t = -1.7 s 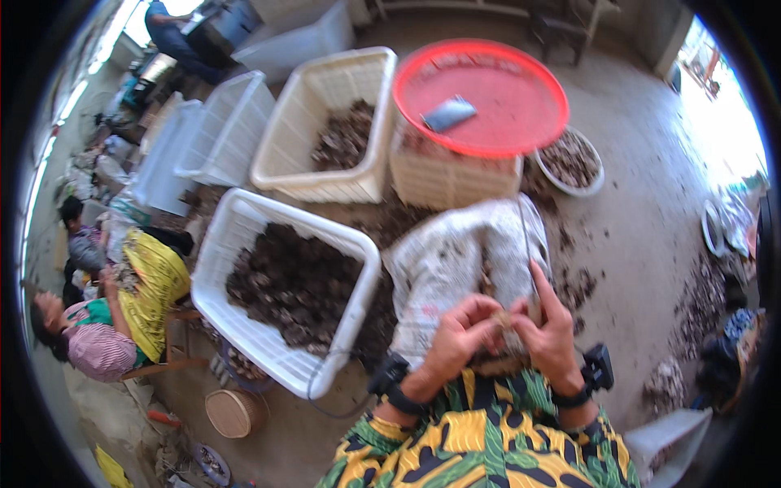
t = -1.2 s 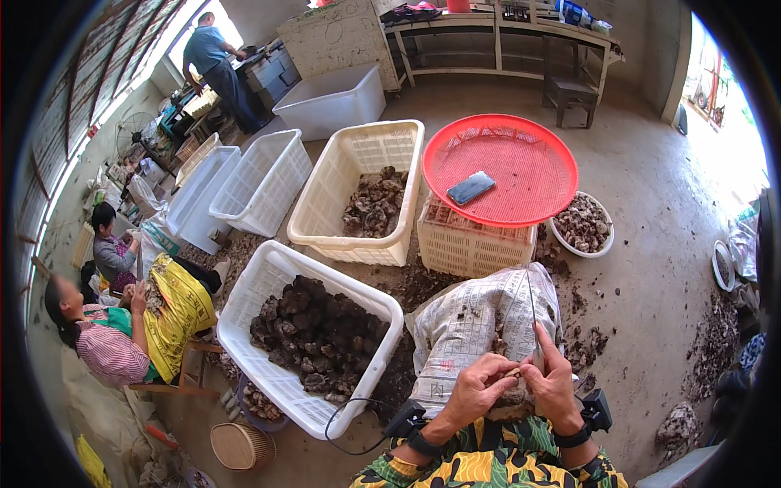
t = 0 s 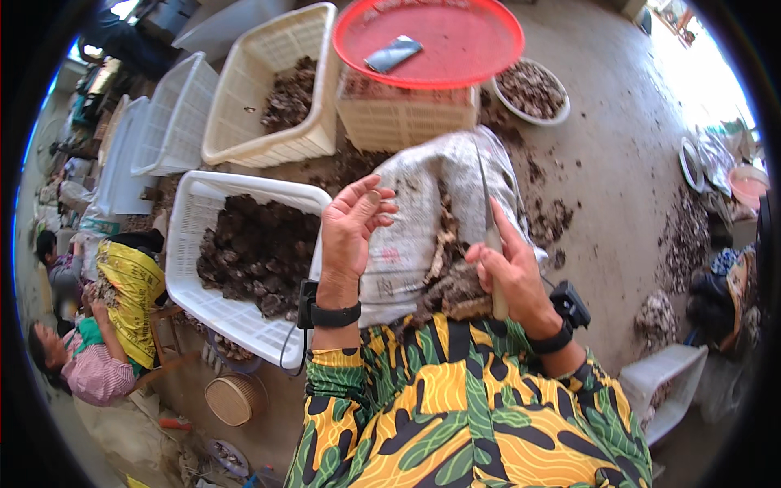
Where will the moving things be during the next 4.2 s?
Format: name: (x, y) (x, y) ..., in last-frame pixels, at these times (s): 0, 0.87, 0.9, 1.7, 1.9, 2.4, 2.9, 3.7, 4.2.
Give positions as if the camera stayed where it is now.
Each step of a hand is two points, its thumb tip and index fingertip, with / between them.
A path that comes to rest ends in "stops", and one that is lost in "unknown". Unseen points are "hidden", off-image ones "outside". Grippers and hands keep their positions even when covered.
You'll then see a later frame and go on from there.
knife with pale handle: (491, 226) (499, 226) (500, 226) (490, 219) (491, 218) (496, 208) (501, 207) (498, 213) (489, 215)
elongated brown fungus chunk: (444, 242) (448, 243) (449, 243) (470, 247) (472, 251) (472, 247) (470, 247) (470, 254) (465, 248)
left hand: (369, 191)/(374, 178) (428, 239)/(423, 227) (429, 239)/(423, 226) (456, 268)/(456, 234) (461, 266)/(462, 228) (477, 281)/(468, 232) (472, 276)/(461, 233) (469, 278)/(471, 239) (473, 251)/(462, 245)
right hand: (484, 253)/(492, 203) (489, 249)/(500, 201) (489, 248)/(501, 199) (478, 255)/(491, 192) (482, 255)/(487, 195) (461, 260)/(504, 172) (484, 245)/(506, 174) (499, 247)/(505, 179) (484, 252)/(490, 182)

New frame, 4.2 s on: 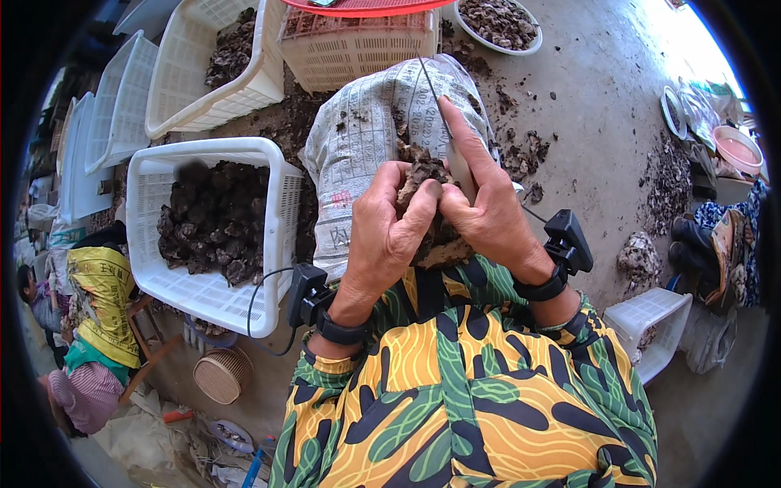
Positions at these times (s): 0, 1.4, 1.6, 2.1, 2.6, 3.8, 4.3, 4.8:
knife with pale handle: (451, 140) (470, 139) (459, 142) (460, 144) (456, 144) (466, 140) (455, 146) (456, 146)
elongated brown fungus chunk: (423, 181) (416, 150) stops
small pale and brown fungus fragment: hidden (434, 180) (425, 182) (421, 181) (424, 186) (429, 183) (422, 190) (423, 190)
left hand: (435, 185)/(422, 180) (406, 172)/(379, 142) (428, 189)/(428, 168) (419, 187)/(423, 170) (421, 194)/(426, 173) (421, 192)/(421, 170) (434, 202)/(428, 187) (420, 198)/(429, 178)
right hand: (449, 186)/(450, 101) (447, 172)/(463, 104) (444, 180)/(453, 103) (446, 182)/(456, 107) (443, 190)/(451, 109) (444, 186)/(461, 100) (439, 192)/(441, 116) (440, 189)/(442, 117)

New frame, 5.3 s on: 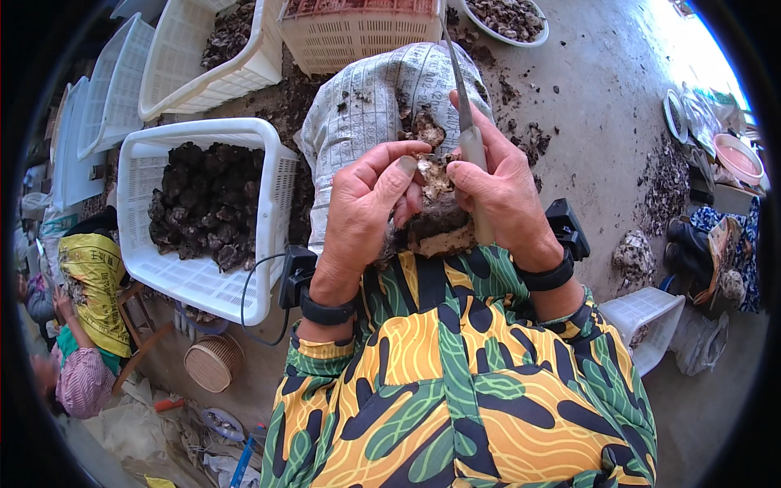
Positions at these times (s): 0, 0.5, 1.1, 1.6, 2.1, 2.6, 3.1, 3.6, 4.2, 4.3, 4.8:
knife with pale handle: (469, 128) (468, 133) (491, 120) (467, 126) (467, 127) (503, 115) (469, 143) (436, 172) stops
small pale and brown fungus fragment: (433, 176) (434, 168) (418, 165) (404, 176) (400, 177) (403, 162) (406, 154) (400, 144) (407, 142) (409, 143) (417, 158)
left hand: (415, 165)/(427, 151) (429, 171)/(427, 162) (401, 149)/(410, 147) (434, 171)/(425, 165) (420, 177)/(423, 166) (403, 163)/(412, 134) (398, 154)/(398, 136) (385, 153)/(384, 131) (393, 159)/(384, 131) (398, 160)/(388, 135) (414, 165)/(407, 144)
right hand: (450, 168)/(456, 102) (449, 176)/(462, 98) (467, 160)/(479, 89) (447, 166)/(456, 100) (449, 167)/(455, 100) (482, 135)/(495, 86) (457, 175)/(455, 106) (462, 213)/(437, 146) (454, 214)/(433, 141) stops

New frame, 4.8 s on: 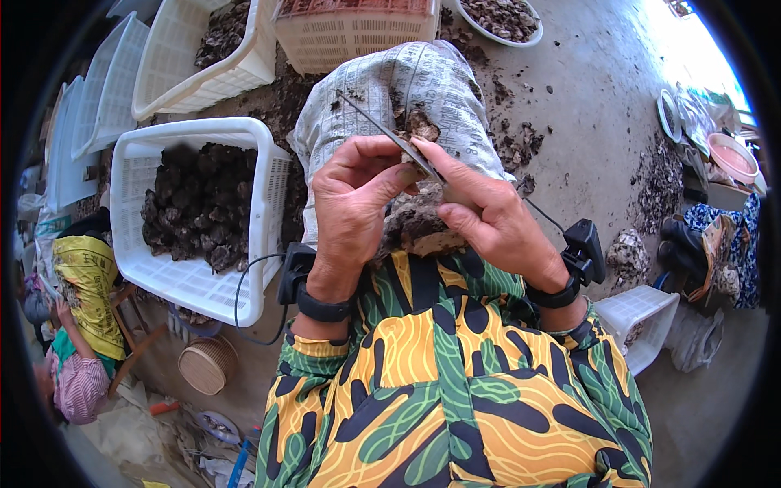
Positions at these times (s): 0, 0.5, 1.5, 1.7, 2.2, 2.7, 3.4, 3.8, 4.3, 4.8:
knife with pale handle: (430, 171) (455, 155) (474, 146) (473, 152) (479, 129) (479, 122) (480, 117) (487, 111) (475, 114) (479, 110)
elongated brown fungus chunk: (421, 127) (421, 127) (417, 135) (416, 144) (394, 121) (418, 171) (428, 174) (420, 177) (429, 169) (385, 155)
small pale and brown fungus fragment: (410, 159) (389, 153) hidden hidden hidden hidden hidden hidden hidden hidden
left hand: (406, 165)/(399, 145) (370, 152)/(382, 134) (407, 144)/(412, 103) (407, 147)/(422, 113) (374, 123)/(365, 121) (431, 179)/(417, 165) (443, 185)/(436, 168) (431, 171)/(426, 155) (435, 174)/(434, 154) (366, 145)/(374, 126)
right hand: (442, 212)/(424, 139) (459, 191)/(443, 125) (471, 182)/(467, 123) (469, 184)/(463, 125) (459, 156)/(476, 94) (458, 159)/(480, 76) (459, 146)/(478, 83) (466, 140)/(480, 80) (456, 148)/(467, 86) (466, 133)/(473, 78)

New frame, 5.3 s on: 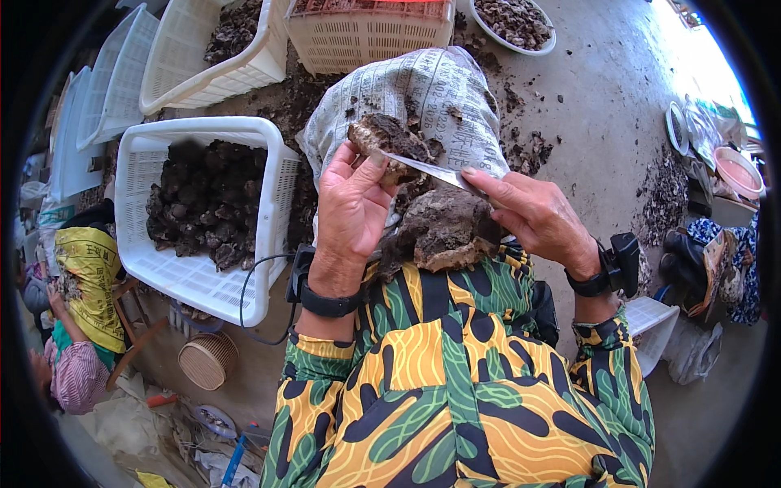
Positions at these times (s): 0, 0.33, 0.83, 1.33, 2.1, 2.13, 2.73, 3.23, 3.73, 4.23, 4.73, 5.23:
knife with pale handle: (461, 181) (467, 176) (446, 154) (457, 177) (442, 172) (435, 169) (467, 179) (435, 176) (448, 152) (433, 162) (457, 171) (467, 170)
elongated brown fungus chunk: (389, 145) (387, 145) (390, 158) (381, 155) (387, 155) (386, 154) (397, 161) (399, 161) (405, 166) stops
left hand: (376, 152)/(375, 127) (380, 151)/(376, 131) (378, 160)/(374, 133) (372, 162)/(372, 140) (379, 162)/(379, 141) (380, 161)/(380, 141) (383, 161)/(376, 123) (388, 169)/(384, 126) (383, 164)/(387, 127) (381, 163)/(390, 127) stops
right hand: (498, 215)/(469, 171) (505, 204)/(473, 164) (477, 181)/(445, 140) (494, 204)/(462, 169) (480, 198)/(448, 164) (475, 193)/(442, 160) (502, 202)/(468, 167) (468, 197)/(426, 153) (481, 177)/(445, 132) (482, 184)/(435, 151) (496, 194)/(457, 161) (496, 190)/(458, 157)

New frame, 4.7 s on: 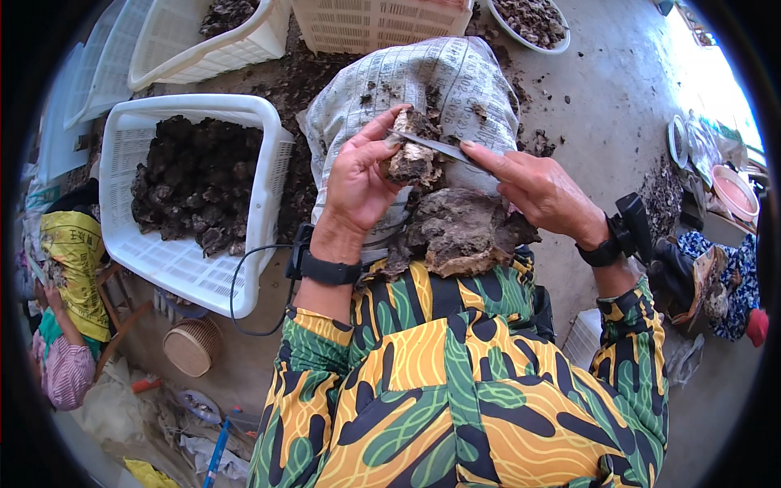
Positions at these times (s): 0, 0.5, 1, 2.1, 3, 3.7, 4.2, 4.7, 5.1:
knife with pale handle: (470, 157) (480, 157) (441, 134) (446, 135) (448, 125) (482, 104) (479, 125) (455, 120) (484, 117)
elongated brown fungus chunk: (414, 149) (416, 146) (415, 140) (422, 141) (426, 144) (432, 145) (422, 132) (442, 136) (423, 125)
left hand: (392, 143)/(408, 107) (392, 144)/(406, 105) (387, 136)/(402, 101) (399, 135)/(411, 100) (408, 139)/(414, 101) (416, 144)/(420, 105) (397, 131)/(407, 91) (419, 125)/(432, 108) (403, 130)/(409, 107)
right hand: (507, 185)/(472, 147) (508, 180)/(474, 143) (477, 165)/(443, 111) (484, 162)/(454, 106) (468, 142)/(442, 88) (496, 140)/(477, 82) (482, 153)/(467, 91) (463, 155)/(453, 83) (473, 138)/(472, 72)

